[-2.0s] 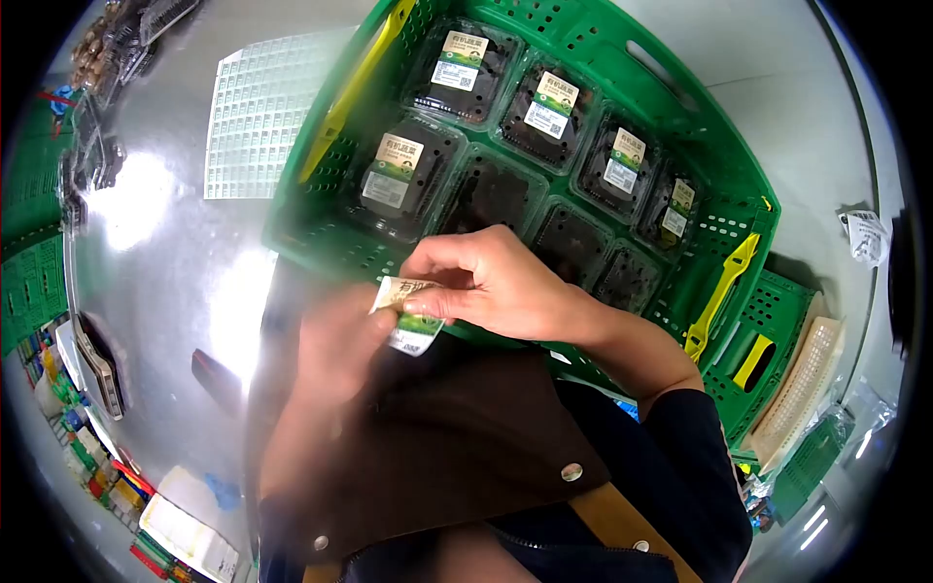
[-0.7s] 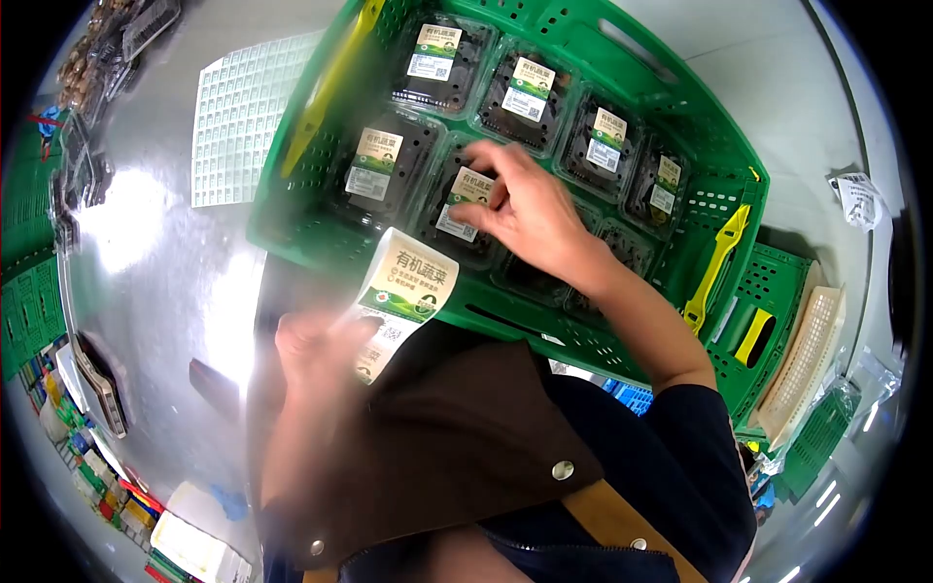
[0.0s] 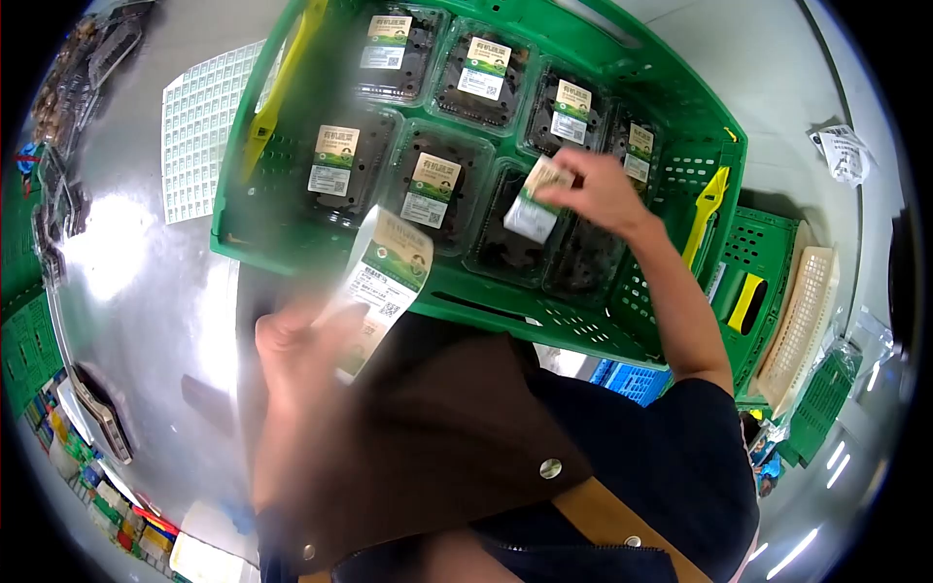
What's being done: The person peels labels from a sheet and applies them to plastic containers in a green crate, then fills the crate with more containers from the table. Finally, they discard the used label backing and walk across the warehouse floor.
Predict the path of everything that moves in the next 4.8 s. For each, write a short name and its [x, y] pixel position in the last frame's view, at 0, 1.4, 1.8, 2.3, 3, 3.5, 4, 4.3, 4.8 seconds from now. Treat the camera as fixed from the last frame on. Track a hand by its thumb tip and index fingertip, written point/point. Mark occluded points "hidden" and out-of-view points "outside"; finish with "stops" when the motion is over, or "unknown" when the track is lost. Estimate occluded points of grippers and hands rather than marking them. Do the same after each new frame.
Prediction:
strip of product labels on white backing: [379, 291] [402, 293] [248, 331] [183, 347] [226, 293] [242, 282] hidden hidden hidden
large sheet of small QR stickers: [204, 134] [204, 134] [204, 134] [204, 134] [213, 142] [231, 135] [220, 157] [223, 168] [61, 228]
green and beige product label: [538, 200] [522, 226] stops
green and beige product label: [391, 267] [597, 250] stops
left hand: [358, 309]/[352, 312] [355, 323]/[352, 304] [292, 357]/[298, 339] [212, 317]/[224, 322] [235, 291]/[258, 287] [255, 299]/[284, 304] [152, 252]/[156, 245] [159, 244]/[159, 235] unknown
right hand: [544, 194]/[558, 181] [595, 255]/[613, 219] [303, 283]/[302, 269] [192, 321]/[191, 303] [192, 92]/[200, 69] [194, 89]/[192, 52] [191, 106]/[197, 62] [196, 111]/[202, 81] unknown

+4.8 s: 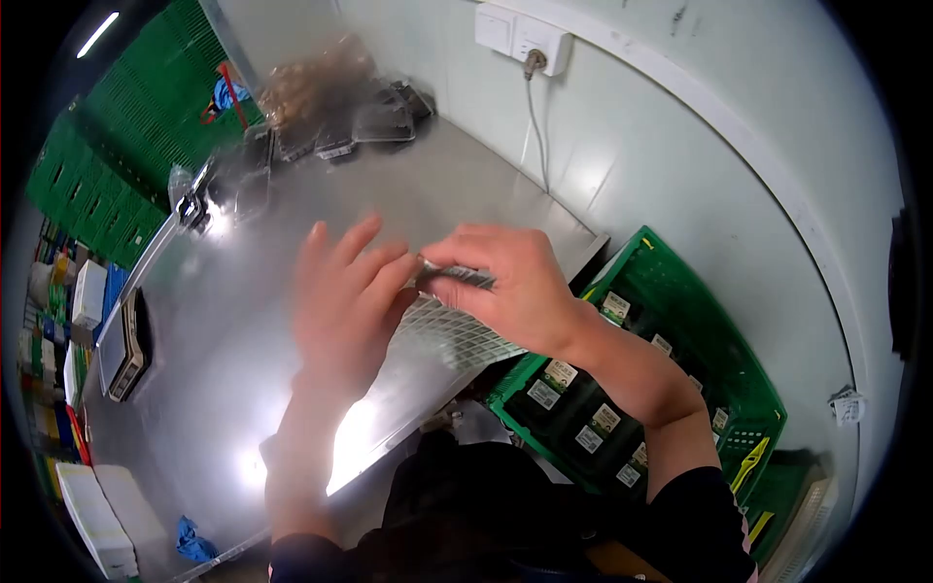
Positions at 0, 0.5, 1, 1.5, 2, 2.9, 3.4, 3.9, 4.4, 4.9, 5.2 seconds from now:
large sheet of small QR stickers: [455, 321] [611, 338] [683, 342] [681, 381] [674, 386] [671, 392] [669, 386] [675, 393] stops
left hand: [409, 288]/[413, 255] [538, 326]/[556, 310] [697, 350]/[701, 336] [717, 359]/[722, 343] [701, 373]/[697, 359] [707, 367]/[706, 357] [700, 368]/[706, 360] [707, 377]/[706, 367] [704, 378]/[709, 368] [704, 374]/[707, 364] [709, 370]/[707, 359]
right hand: [433, 286]/[425, 261] [646, 322]/[663, 302] [739, 361]/[754, 344] [739, 369]/[749, 353] [736, 379]/[738, 366] [723, 382]/[728, 367] [723, 381]/[729, 368] [726, 384]/[733, 371] [728, 384]/[734, 367] [730, 387]/[733, 375] [734, 381]/[736, 367]

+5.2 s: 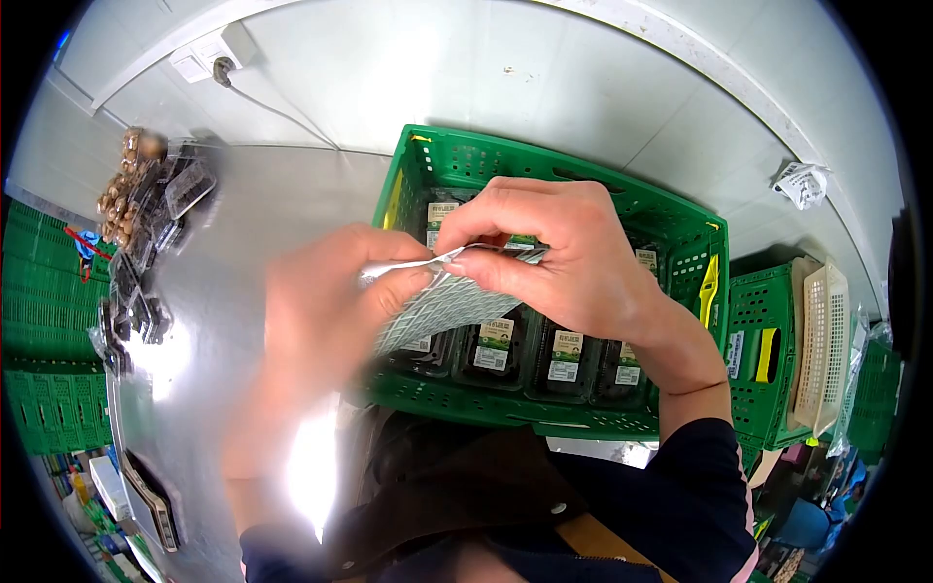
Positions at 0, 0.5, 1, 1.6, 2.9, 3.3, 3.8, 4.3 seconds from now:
large sheet of small QR stickers: [440, 303] [440, 308] [441, 304] [440, 317] [406, 292] [390, 288] [394, 291] [500, 292]
left hand: [421, 272]/[411, 259] [411, 275]/[404, 253] [410, 255]/[415, 229] [415, 249]/[413, 239] [217, 273]/[210, 250] [212, 264]/[208, 250] [232, 260]/[229, 231] [430, 228]/[426, 200]
right hand: [465, 268]/[457, 247] [458, 251]/[456, 200] [448, 248]/[449, 210] [448, 230]/[455, 213] [659, 254]/[667, 258] [650, 265]/[651, 265] [642, 284]/[652, 267] [529, 240]/[523, 223]

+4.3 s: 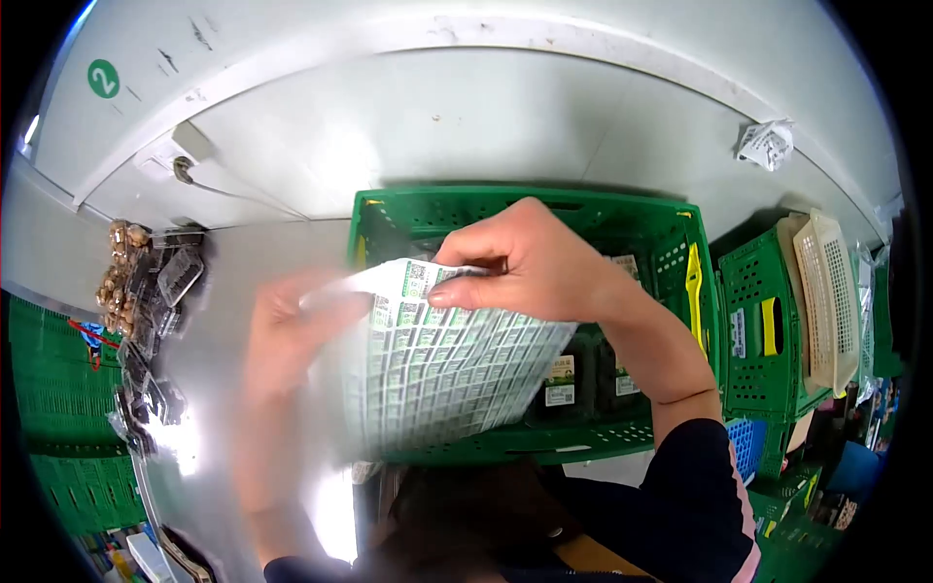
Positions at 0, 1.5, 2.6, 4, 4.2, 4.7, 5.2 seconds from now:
large sheet of small QR stickers: [437, 357] [406, 362] [464, 371] [458, 404] [449, 406] [452, 396] [269, 417]
left hand: [364, 311]/[361, 283] [359, 344]/[341, 336] [399, 342]/[361, 351] [406, 329]/[382, 337] [400, 332]/[378, 332] [361, 307]/[374, 292] [136, 432]/[134, 400]
right hand: [448, 308]/[447, 289] [450, 310]/[463, 300] [514, 315]/[527, 299] [404, 355]/[432, 278] [396, 345]/[424, 279] [434, 379]/[478, 343] [567, 270]/[577, 277]

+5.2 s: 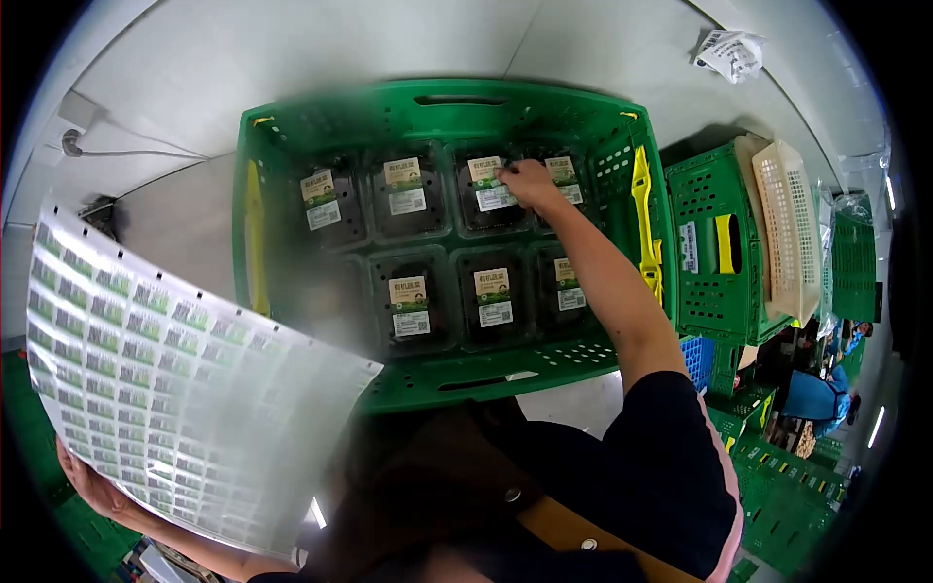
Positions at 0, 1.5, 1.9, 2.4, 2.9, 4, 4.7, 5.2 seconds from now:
large sheet of small QR stickers: [189, 391] [214, 457] [215, 439] [226, 428] [223, 415] [275, 393] [263, 406] [247, 408]
left hand: [76, 453]/[67, 417] [140, 527]/[131, 506] [135, 512]/[133, 498] [132, 466]/[137, 457] [179, 397]/[155, 370] [220, 361]/[218, 360] [216, 356]/[215, 367] [209, 344]/[212, 364]
right hand: [493, 174]/[505, 182] [322, 304]/[318, 284] [309, 240]/[321, 254] [181, 333]/[155, 284] [180, 362]/[174, 350] [277, 315]/[263, 300] [235, 325]/[229, 314] [205, 346]/[197, 330]

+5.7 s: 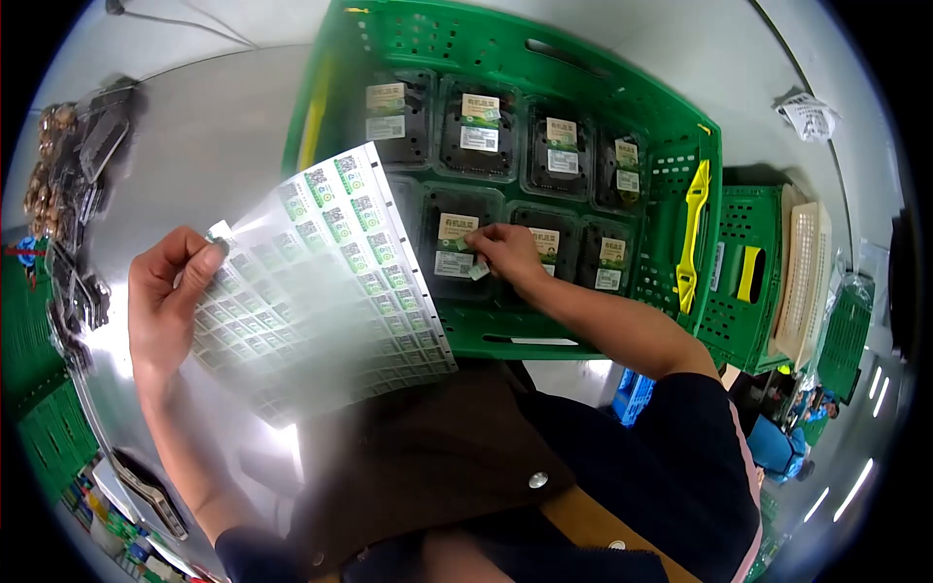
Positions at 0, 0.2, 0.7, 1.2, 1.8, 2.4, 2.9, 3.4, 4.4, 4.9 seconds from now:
large sheet of small QR stickers: [321, 291] [348, 280] [386, 278] [407, 295] [466, 290] [376, 268] [206, 348] [150, 481] [233, 516] [169, 491]
small QR sticker: [220, 233] [233, 224] [272, 197] [345, 187] [457, 181] [629, 261] hidden hidden hidden hidden
left hand: [218, 246]/[204, 280] [230, 237]/[215, 270] [268, 216]/[242, 247] [362, 186]/[333, 207] [420, 201]/[405, 204] [183, 214]/[185, 229] [86, 356]/[93, 347] [132, 521]/[132, 513] [219, 527]/[221, 526] [111, 398]/[113, 387]
right hand: [469, 240]/[470, 245] [473, 239]/[488, 235] [548, 248]/[559, 228] [414, 171]/[416, 154] [493, 194]/[499, 160] [627, 261]/[629, 264] [613, 247]/[631, 247] [470, 138]/[475, 152] [135, 291]/[142, 285] [102, 351]/[102, 346]

